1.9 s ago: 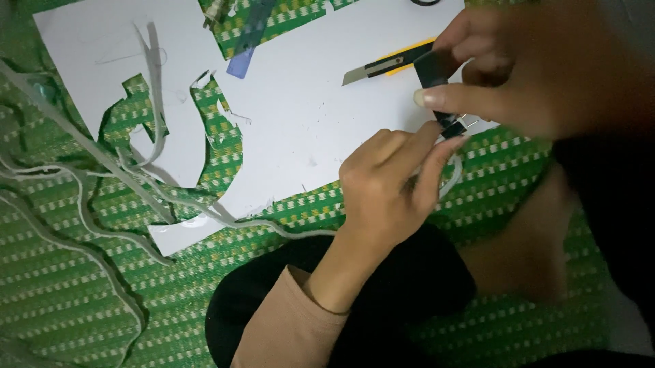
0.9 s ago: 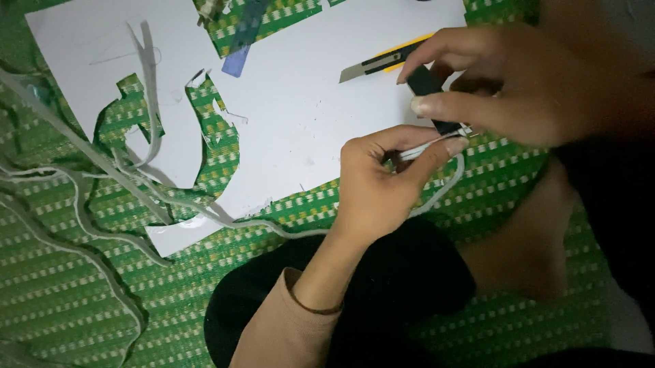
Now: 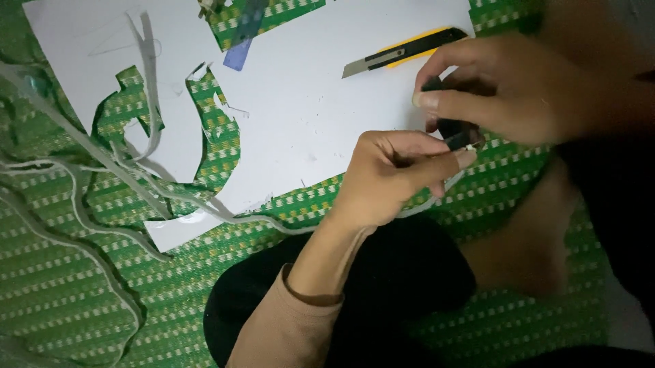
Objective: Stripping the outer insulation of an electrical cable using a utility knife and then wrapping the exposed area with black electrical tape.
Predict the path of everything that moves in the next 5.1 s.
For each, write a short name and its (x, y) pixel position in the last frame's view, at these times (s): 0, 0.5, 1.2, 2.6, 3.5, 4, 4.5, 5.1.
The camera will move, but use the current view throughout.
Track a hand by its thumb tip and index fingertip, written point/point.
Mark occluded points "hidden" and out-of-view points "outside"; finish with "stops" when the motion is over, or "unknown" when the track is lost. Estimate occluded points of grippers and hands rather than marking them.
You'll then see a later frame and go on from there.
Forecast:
black electrical tape roll: (443, 108) (452, 99) (455, 97) (453, 115) (449, 115) (458, 114) (461, 120) (482, 118)
left hand: (458, 163)/(455, 165) (459, 169)/(458, 163) (441, 152)/(456, 136) (413, 127)/(427, 124) (418, 110)/(423, 89) (418, 116)/(425, 110) (399, 107)/(420, 114) (426, 126)/(434, 105)
right hand: (433, 106)/(427, 92) (438, 79)/(431, 82) (450, 73)/(437, 54) (464, 159)/(432, 102) (468, 161)/(422, 37) (466, 165)/(437, 106) (470, 171)/(450, 105) (471, 154)/(477, 102)

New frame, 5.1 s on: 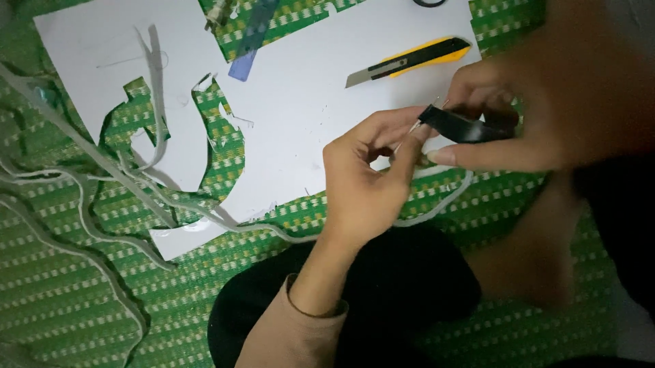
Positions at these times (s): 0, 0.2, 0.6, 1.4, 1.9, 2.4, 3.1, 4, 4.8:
black electrical tape roll: (477, 129) (477, 129) (476, 127) (456, 134) (445, 139) (437, 115) (428, 106) (401, 83) (396, 101)
white electrical cable: (413, 221) (414, 221) (410, 223) (410, 220) (409, 222) (410, 227) (410, 227) (404, 220) (391, 229)
yellow and black utility knife: (409, 61) (409, 61) (409, 61) (409, 61) (409, 61) (409, 61) (431, 52) (401, 58) (401, 58)
black-handled scissors: (428, 2) (428, 2) (428, 2) (428, 2) (428, 2) (428, 2) (428, 2) outside (409, 93)
left hand: (422, 137)/(429, 117) (418, 132)/(423, 111) (417, 128)/(426, 115) (412, 126)/(418, 117) (415, 128)/(419, 128) (405, 121)/(412, 122) (387, 119)/(401, 117) (366, 106)/(380, 97) (375, 113)/(371, 110)
right hand: (467, 164)/(471, 113) (461, 167)/(470, 115) (465, 158)/(472, 103) (460, 178)/(459, 108) (453, 188)/(434, 126) (476, 104)/(465, 62) (455, 55)/(450, 32) (437, 35)/(456, 4) (450, 99)/(416, 58)

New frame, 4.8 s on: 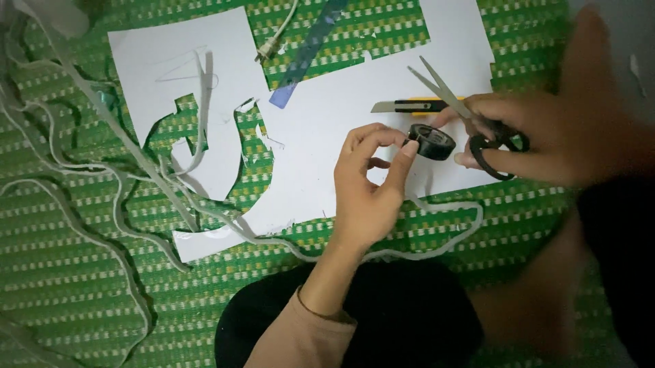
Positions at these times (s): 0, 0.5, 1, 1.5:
black electrical tape roll: (432, 142) (421, 145) (416, 124) (426, 108)
white electrical cable: (416, 257) (421, 262) (426, 263) (432, 265)
black-handled scissors: (471, 119) (482, 127) (505, 170) (518, 195)
left hand: (413, 149)/(409, 147) (394, 142)/(394, 152) (389, 140)/(389, 155) (393, 137)/(391, 150)
right hand: (480, 147)/(452, 109) (484, 144)/(490, 119) (494, 155)/(487, 124) (479, 196)/(490, 153)

